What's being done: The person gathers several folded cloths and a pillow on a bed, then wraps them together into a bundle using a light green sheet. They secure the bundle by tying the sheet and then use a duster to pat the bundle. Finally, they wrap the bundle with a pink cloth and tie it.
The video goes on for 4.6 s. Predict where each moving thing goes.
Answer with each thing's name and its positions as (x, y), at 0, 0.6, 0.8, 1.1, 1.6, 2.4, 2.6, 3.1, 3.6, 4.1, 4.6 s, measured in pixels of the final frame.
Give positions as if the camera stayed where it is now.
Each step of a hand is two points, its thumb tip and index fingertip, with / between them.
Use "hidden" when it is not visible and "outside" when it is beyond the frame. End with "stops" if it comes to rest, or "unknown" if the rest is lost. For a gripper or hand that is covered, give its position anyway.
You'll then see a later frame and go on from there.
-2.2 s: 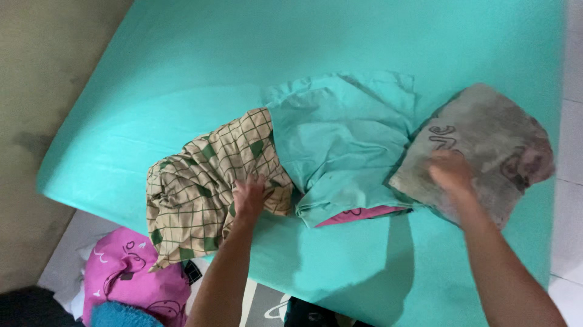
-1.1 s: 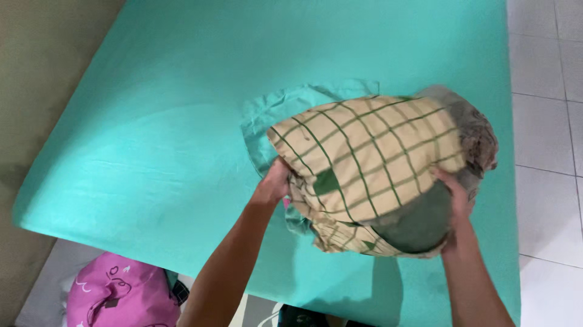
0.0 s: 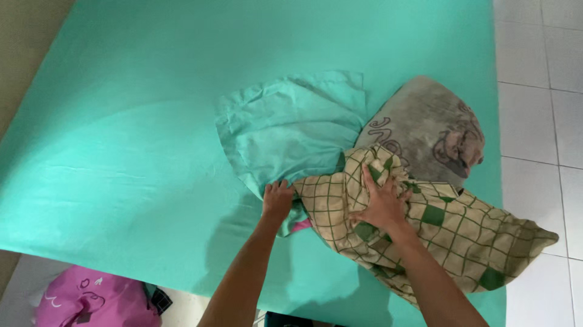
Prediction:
beige and green checked pillow: (424, 227) (374, 233) (375, 227) (376, 215) (386, 223) (381, 214) (378, 215) (362, 216) (324, 209) (327, 186) (327, 187)
light green pillowcase: (290, 132) (288, 127) (293, 125) (295, 129) (295, 129) (297, 130) (290, 132) (296, 130) (298, 126) (294, 108) (297, 110)
left hand: (287, 194)/(290, 191) (310, 167)/(301, 162) (286, 182)/(279, 171) (250, 190)/(252, 180) (273, 185)/(270, 185) (280, 204)/(271, 188) (283, 181)/(282, 177) (282, 198)/(286, 187) (282, 205)/(262, 190) (285, 153)/(273, 142) (263, 154)/(259, 142)
right hand: (352, 217)/(367, 171) (325, 199)/(326, 177) (342, 178)/(346, 176) (372, 160)/(373, 165) (300, 216)/(311, 184) (309, 192)/(310, 165) (327, 239)/(308, 198) (336, 164)/(348, 149) (340, 141)/(348, 148) (305, 190)/(300, 145) (312, 164)/(313, 140)

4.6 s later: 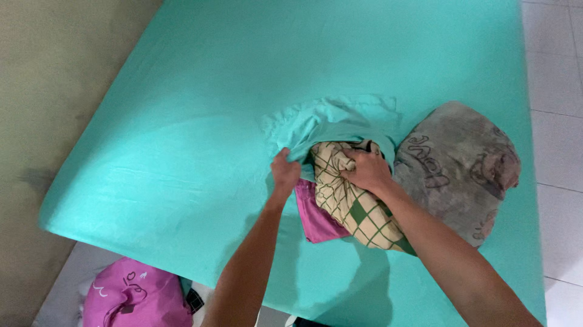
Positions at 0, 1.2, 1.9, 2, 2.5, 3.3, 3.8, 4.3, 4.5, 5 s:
beige and green checked pillow: (355, 198) (310, 212) (343, 185) (343, 188) (327, 226) (300, 178) (353, 209) (353, 243) (349, 245) hidden
light green pillowcase: (330, 124) (320, 141) (320, 147) (319, 152) (314, 173) (303, 134) (324, 150) (328, 177) stops
left hand: (294, 163)/(292, 152) (285, 196)/(284, 191) (308, 209)/(300, 214) (309, 211)/(292, 214) (306, 230)/(312, 189) (276, 168)/(276, 157) (311, 169)/(308, 170) (336, 229)/(349, 216) (293, 203)/(288, 180) (293, 202)/(284, 211)
right hand: (342, 176)/(344, 152) (297, 168)/(303, 155) (284, 163)/(288, 158) (283, 169)/(286, 163) (341, 204)/(344, 196) (339, 117)/(345, 118) (314, 183)/(321, 179) (337, 167)/(339, 167) (343, 168)/(345, 167) (341, 146)/(341, 141)

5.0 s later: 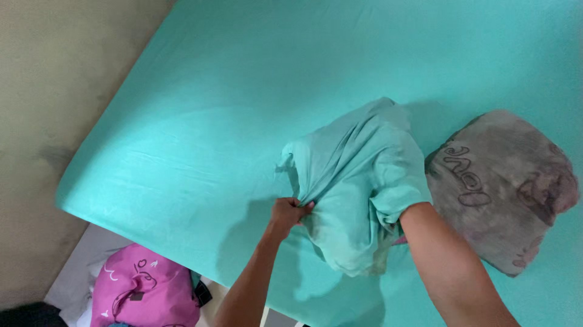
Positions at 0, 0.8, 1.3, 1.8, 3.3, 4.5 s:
light green pillowcase: (355, 182) (331, 178) (335, 185) (339, 160) (344, 224) (326, 152)
left hand: (313, 205)/(302, 213) (361, 244)/(360, 202) (298, 218)/(292, 232) (291, 154)/(288, 146) (297, 182)/(290, 188) (337, 186)/(331, 175)
right hand: (370, 151)/(370, 145) (391, 203)/(392, 196) (432, 180)/(439, 185) (415, 107)/(418, 129) (387, 160)/(393, 148) (441, 190)/(458, 182)

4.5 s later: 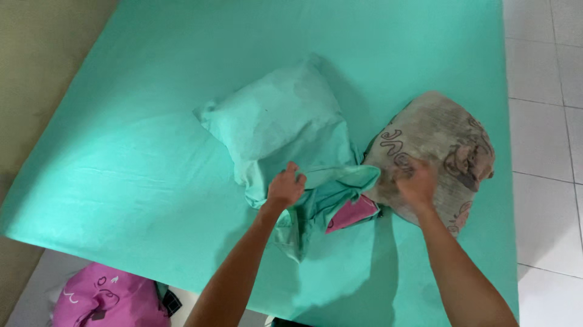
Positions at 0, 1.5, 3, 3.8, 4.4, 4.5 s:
light green pillowcase: (287, 145) (287, 127) (285, 139) (289, 137) (289, 139) (283, 142)
gray 'love' cushion: (433, 159) (374, 224) (345, 211) (352, 194) (327, 221) (336, 213)
left hand: (301, 177)/(295, 167) (312, 151)/(292, 160) (305, 210)/(300, 212) (309, 210)/(294, 223) (323, 198)/(316, 188) (335, 187)/(327, 168)
right hand: (395, 169)/(409, 160) (403, 180)/(394, 165) (311, 171)/(320, 163) (292, 181)/(296, 171) (339, 194)/(348, 179) (342, 199)/(368, 170)

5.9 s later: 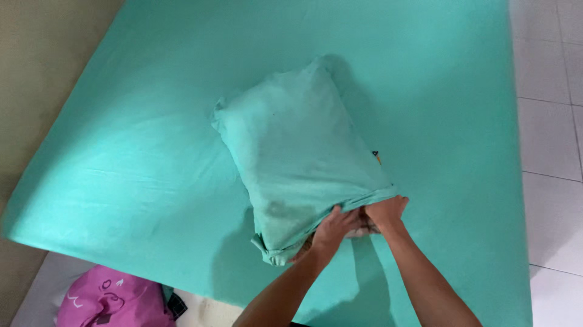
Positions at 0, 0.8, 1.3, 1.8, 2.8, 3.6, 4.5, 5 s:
light green pillowcase: (296, 159) (298, 156) (289, 150) (298, 164) (315, 161) (311, 163) (282, 178) (206, 182)
gray 'love' cushion: (355, 227) (333, 220) (313, 220) (314, 213) (305, 214) hidden hidden hidden
left hand: (340, 233)/(366, 218) (331, 228)/(352, 201) (304, 202)/(315, 184) (302, 204)/(306, 196) (271, 235)/(258, 235) (346, 253)/(333, 206) (236, 152)/(243, 144) (66, 207)/(106, 169)
right hand: (368, 197)/(375, 186) (419, 220)/(411, 206) (356, 225)/(350, 207) (379, 255)/(377, 246) (379, 218)/(377, 206) (356, 172)/(364, 159) (341, 191)/(332, 195) (299, 153)/(290, 159)

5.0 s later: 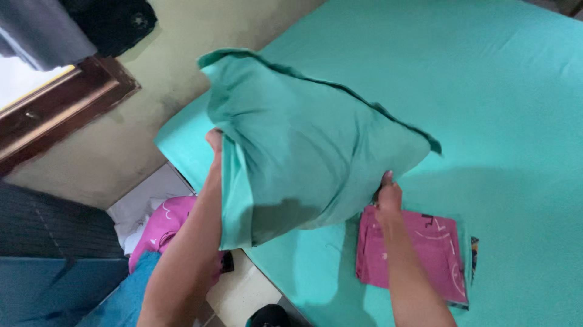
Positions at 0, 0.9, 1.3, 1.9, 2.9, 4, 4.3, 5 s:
light green pillowcase: (305, 150) (228, 130) (253, 155) (273, 152) (236, 197) outside outside outside
left hand: (220, 116)/(252, 104) (172, 137)/(192, 128) (186, 151)/(208, 143) (246, 125)/(253, 114) (208, 148)/(211, 141) outside outside outside
right hand: (391, 170)/(380, 172) (301, 60)/(302, 79) (331, 89)/(338, 103) (262, 148)/(295, 113) (209, 154)/(205, 129) outside unknown

